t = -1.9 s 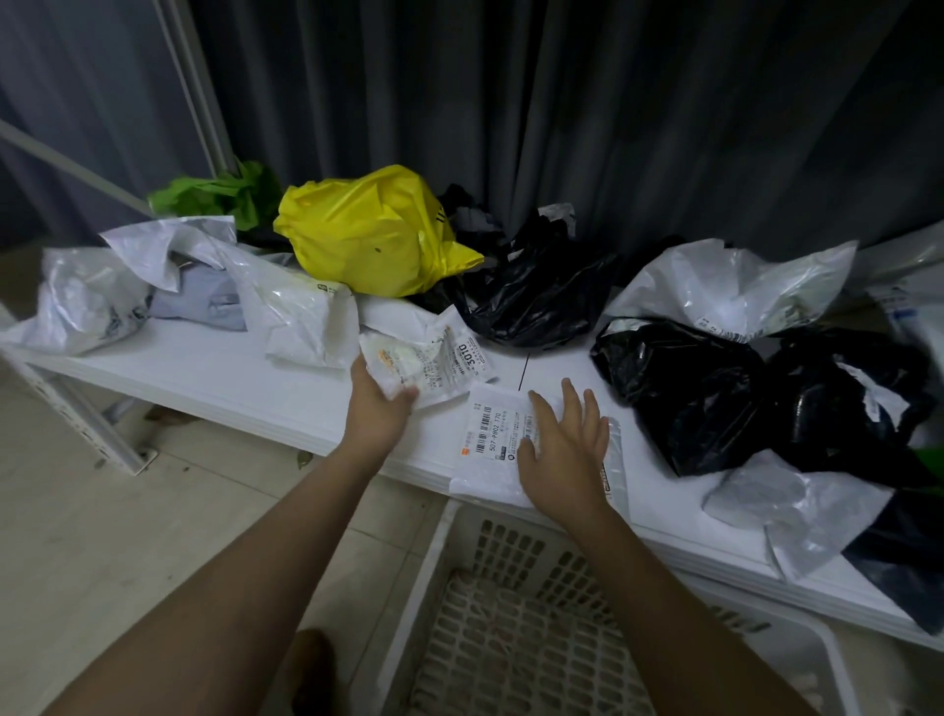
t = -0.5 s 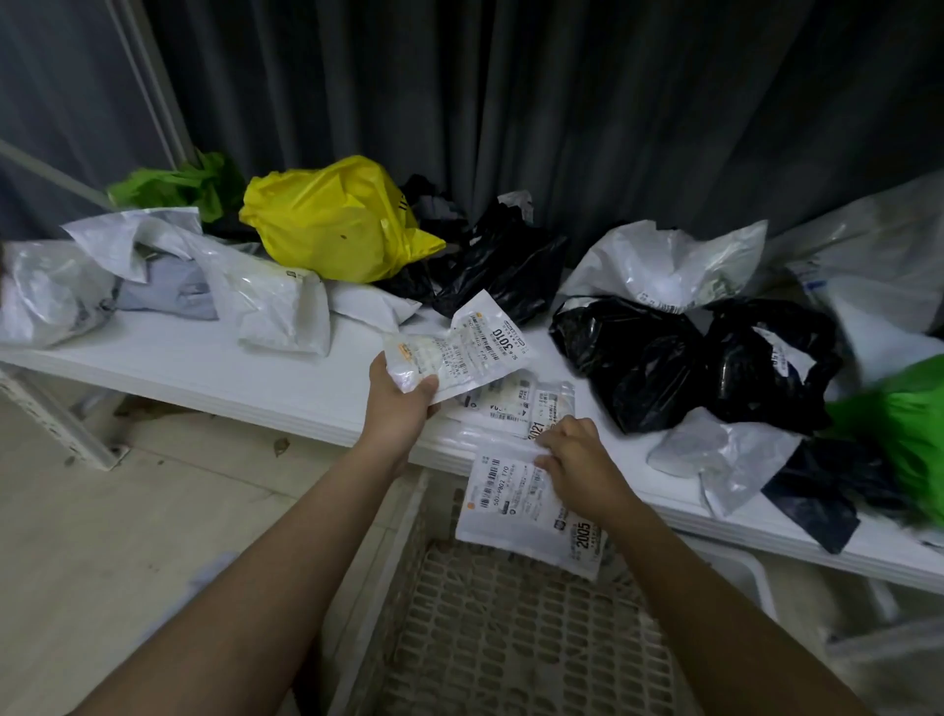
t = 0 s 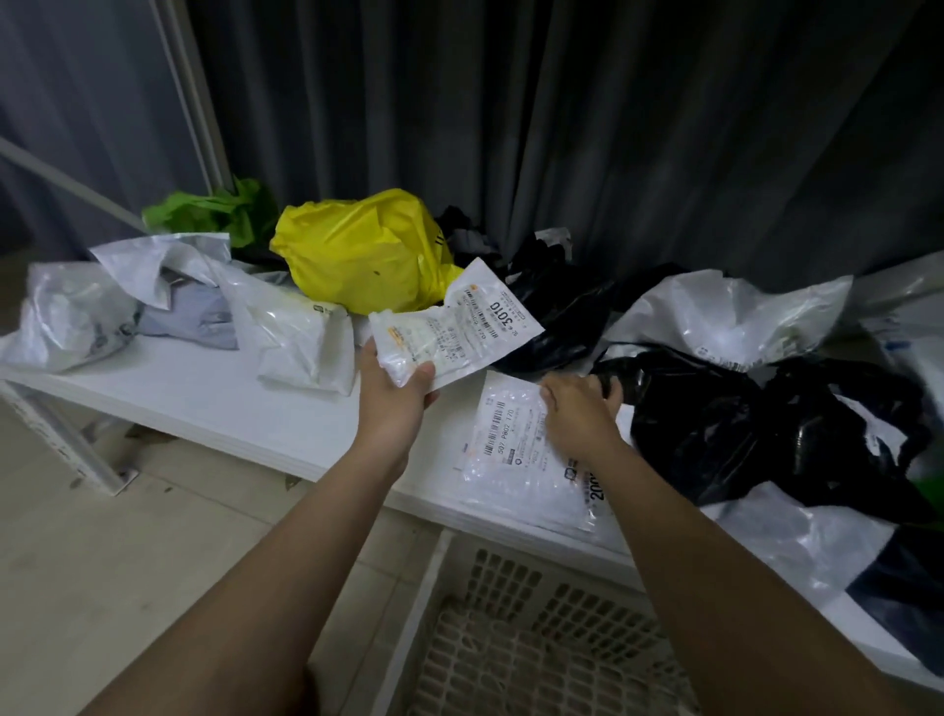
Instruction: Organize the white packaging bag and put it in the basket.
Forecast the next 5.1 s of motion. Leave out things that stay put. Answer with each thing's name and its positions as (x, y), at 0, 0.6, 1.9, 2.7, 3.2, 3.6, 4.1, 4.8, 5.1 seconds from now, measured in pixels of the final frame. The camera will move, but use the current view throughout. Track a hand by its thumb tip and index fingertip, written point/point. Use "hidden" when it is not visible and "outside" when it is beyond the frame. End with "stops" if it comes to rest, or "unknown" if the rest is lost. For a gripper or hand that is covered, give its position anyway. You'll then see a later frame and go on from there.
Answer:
small white mailer marked 3010: (454, 329) (551, 429) (546, 446) (547, 447) (558, 470) (559, 464) (596, 531) stops
small white mailer marked 2005: (531, 440) (550, 514) stops
small crumpled white mailer: (804, 542) (804, 542) (804, 542) (804, 542) (804, 542) (804, 542) (804, 542) (782, 551) (748, 503)
left hand: (426, 364)/(392, 326) (489, 416)/(451, 371) (533, 452)/(524, 417) (536, 457)/(527, 415) (538, 495)/(519, 406) (516, 500)/(516, 432) (622, 507)/(622, 439) (867, 670)/(806, 551) (942, 506)/(762, 461)
right hand: (552, 393)/(539, 395) (616, 429)/(626, 398) (543, 453)/(541, 418) (544, 459)/(539, 419) (535, 505)/(554, 425) (550, 499)/(567, 441) (741, 546)/(767, 494) (910, 657)/(913, 577) (864, 583)/(849, 511)

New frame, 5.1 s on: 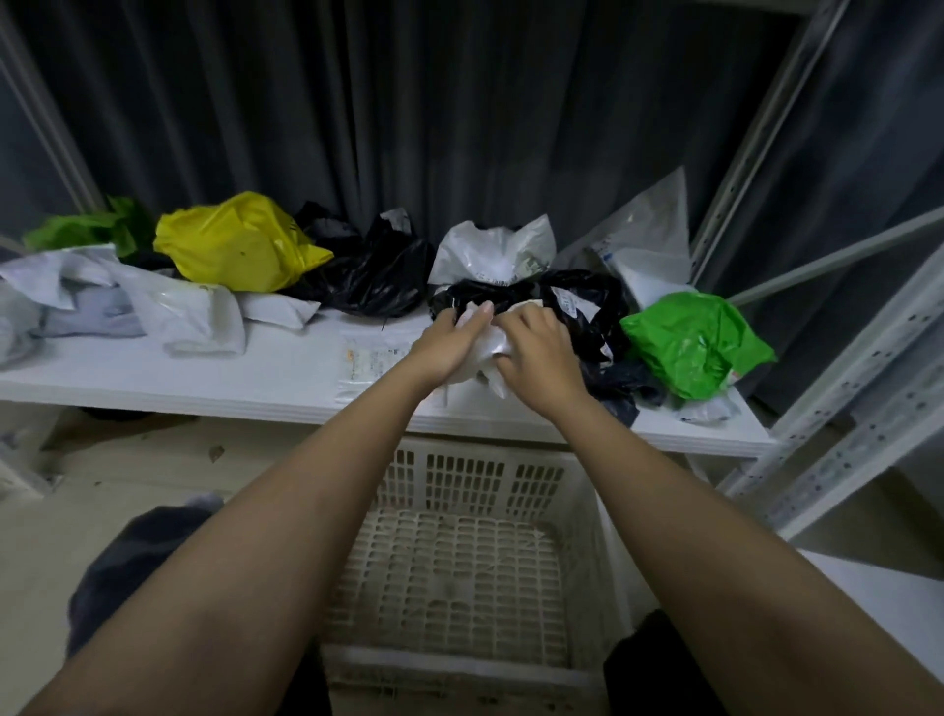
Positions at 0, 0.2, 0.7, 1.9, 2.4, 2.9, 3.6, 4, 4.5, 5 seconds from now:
small crumpled white mailer: (487, 347) (468, 330) (416, 305) (382, 338) (389, 341) (391, 353) (387, 347) stops
left hand: (496, 299)/(467, 312) (467, 296)/(456, 311) (384, 300)/(379, 294) (372, 365)/(370, 361) (384, 324)/(388, 312) (386, 343)/(381, 325) (384, 341)/(377, 322) (382, 345)/(378, 327) stops
right hand: (504, 354)/(497, 323) (485, 343)/(481, 307) (435, 304)/(453, 293) (393, 324)/(390, 306) (389, 323)/(387, 323) (395, 344)/(399, 324) (389, 346)/(393, 327) stops

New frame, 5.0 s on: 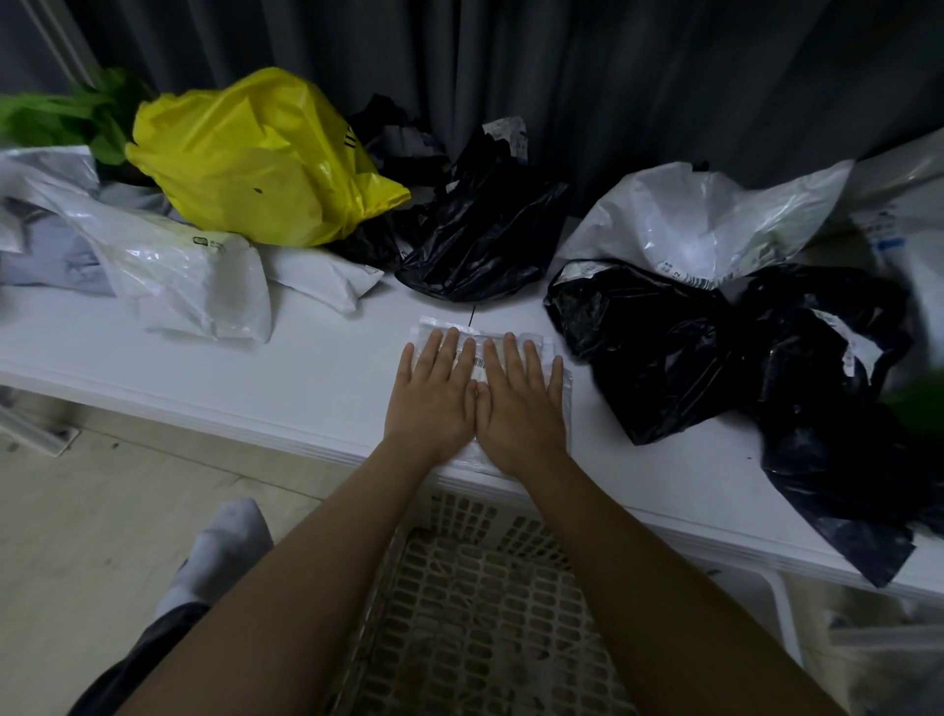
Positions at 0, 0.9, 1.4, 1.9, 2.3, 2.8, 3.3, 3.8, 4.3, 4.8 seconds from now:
small crumpled white mailer: (479, 376) (477, 381) (476, 380) (508, 395) (479, 411) (479, 411) (479, 411) (479, 411) hidden hidden
large white mailer with red-marked label: (699, 224) (699, 224) (699, 224) (699, 224) (679, 227) (623, 182) (459, 293) (435, 274) (458, 369) (445, 374)
left hand: (477, 381)/(468, 332) (477, 383)/(469, 336) (479, 381)/(469, 338) (494, 336)/(481, 293) (571, 260)/(570, 212) (524, 144)/(519, 170) (327, 302)/(317, 278) (174, 144)/(242, 228) (346, 293)/(343, 303) (426, 306)/(424, 276)
right hand: (484, 383)/(491, 335) (481, 382)/(489, 337) (477, 376)/(486, 344) (562, 294)/(559, 240) (698, 183)/(691, 172) (615, 237)/(612, 251) (472, 427)/(502, 268) (542, 229)/(590, 160) (544, 285)/(562, 261) (442, 348)/(451, 300)

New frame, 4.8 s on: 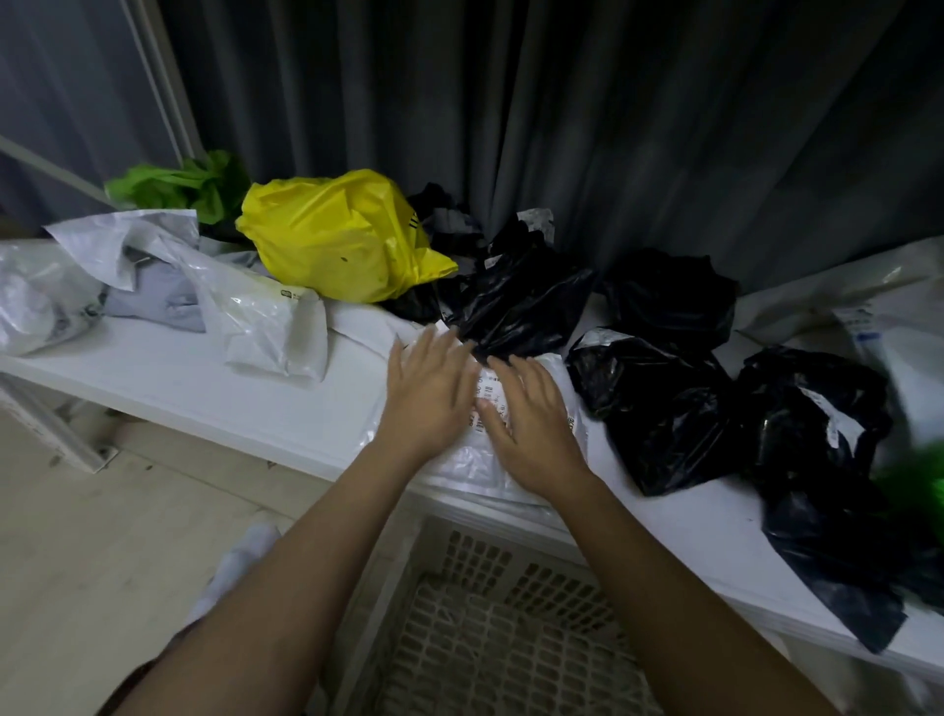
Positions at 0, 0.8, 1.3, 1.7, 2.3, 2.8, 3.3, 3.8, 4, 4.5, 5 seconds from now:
large white mailer with red-marked label: (478, 421) (475, 432) (474, 435) (473, 438) (474, 440) stops
left hand: (474, 361)/(469, 336) (473, 409)/(471, 364) (471, 411)/(471, 370) (470, 414)/(470, 374) (472, 417)/(470, 376) (472, 420)/(470, 378) (471, 421)/(470, 380) stops
right hand: (483, 397)/(490, 357) (492, 414)/(492, 368) (481, 412)/(491, 374) (481, 414)/(490, 377) (479, 417)/(489, 379) (480, 419)/(489, 383) stops

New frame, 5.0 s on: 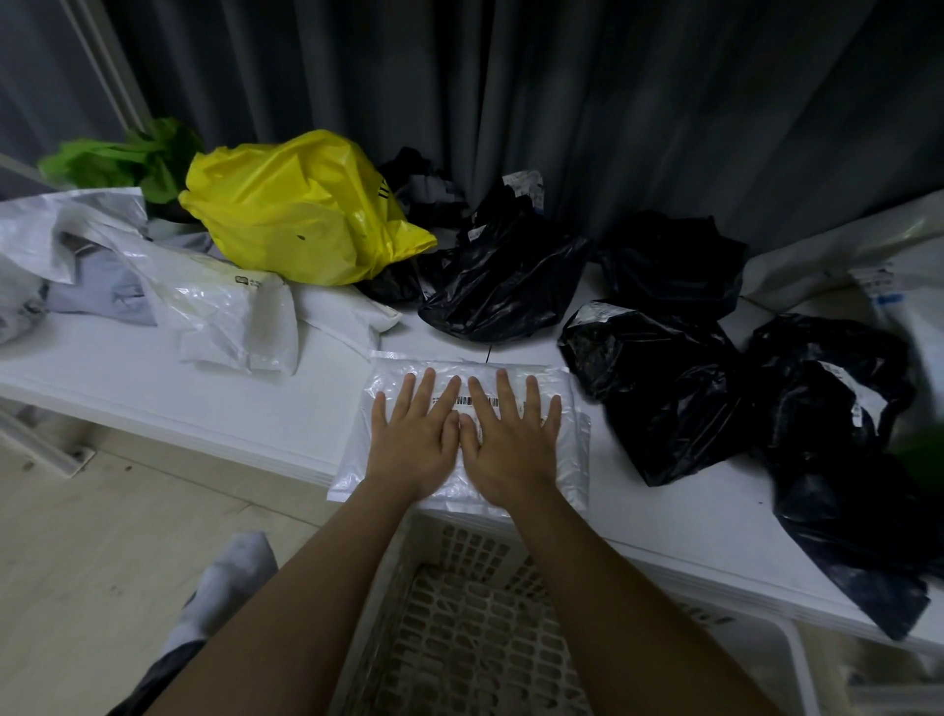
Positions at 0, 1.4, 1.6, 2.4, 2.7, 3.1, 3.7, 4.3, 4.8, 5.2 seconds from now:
small white mailer marked 3010: hidden hidden hidden hidden hidden hidden (569, 436) (570, 396) (849, 317) (685, 331)
small white mailer marked 2005: hidden hidden hidden hidden hidden hidden (529, 495) (518, 500) (900, 294) (559, 455)
small crumpled white mailer: hidden hidden hidden hidden hidden hidden (514, 450) (515, 450) (779, 384) (556, 387)
large white mailer with red-marked label: (460, 435) (460, 434) (461, 434) (463, 436) (462, 432) (461, 442) (422, 432) (417, 428) (477, 436) (558, 451)
left hand: (455, 415)/(454, 372) (453, 415)/(452, 376) (453, 414)/(454, 376) (462, 399)/(459, 364) (463, 403)/(445, 387) (511, 526)/(510, 449) (453, 446)/(458, 455) (450, 454)/(459, 459) (522, 511)/(511, 458) (406, 397)/(403, 372)
right hand: (466, 417)/(475, 371) (461, 412)/(480, 368) (456, 416)/(485, 370) (469, 437)/(479, 384) (481, 431)/(488, 379) (572, 500)/(593, 444) (567, 449)/(601, 455) (527, 419)/(570, 415) (800, 350)/(869, 328) (621, 366)/(643, 358)

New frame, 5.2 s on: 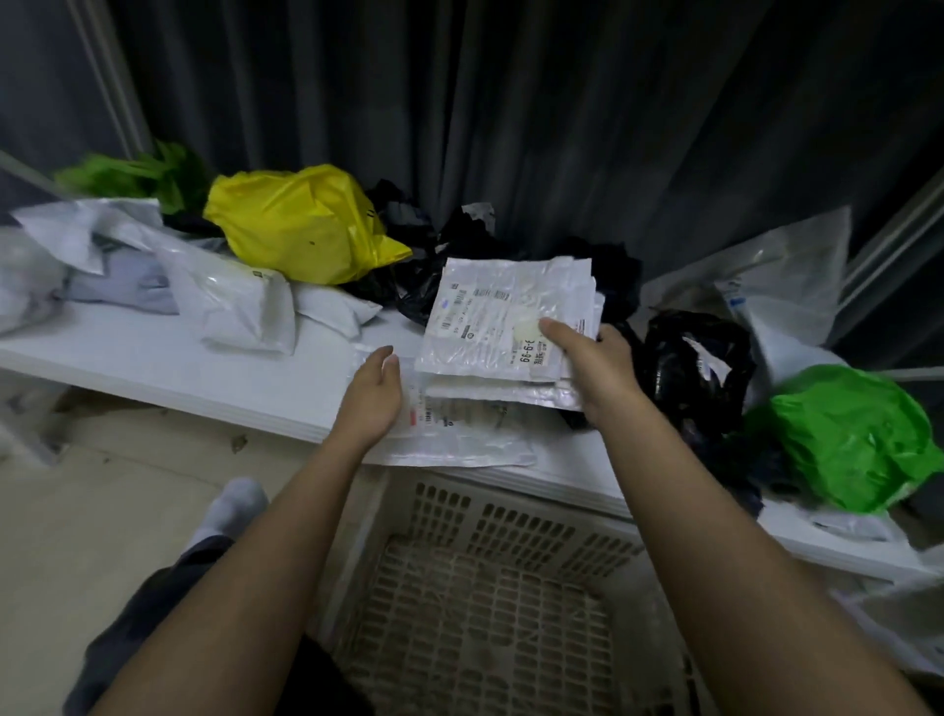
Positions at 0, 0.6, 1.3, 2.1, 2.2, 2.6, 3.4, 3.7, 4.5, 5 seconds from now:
small white mailer marked 3010: (581, 303) (473, 378) hidden hidden hidden hidden hidden hidden hidden hidden
small white mailer marked 2005: (504, 390) (424, 450) hidden hidden hidden hidden hidden hidden hidden hidden
small crumpled white mailer: (499, 320) (409, 387) (425, 374) (420, 378) (414, 375) (409, 378) (409, 378) (409, 378) hidden hidden
white mailer with yellow-marked label: (229, 300) (229, 300) (229, 300) (229, 300) (229, 300) (230, 298) (255, 330) (369, 324) (431, 347) (430, 378)
left hand: (395, 356)/(390, 343) (372, 394)/(366, 386) (416, 381)/(413, 352) (417, 376)/(406, 352) (398, 365)/(387, 346) (265, 321)/(187, 325) (125, 331)/(134, 344) (254, 353)/(263, 357) (330, 358)/(332, 369) (435, 345)/(432, 329)
right hand: (542, 324)/(558, 324) (452, 389)/(458, 389) (428, 387)/(428, 356) (425, 383)/(429, 356) (429, 376)/(435, 352) (371, 350)/(377, 339) (315, 359)/(344, 348) (401, 349)/(449, 338) (476, 395)/(498, 336) (467, 417)/(484, 353)

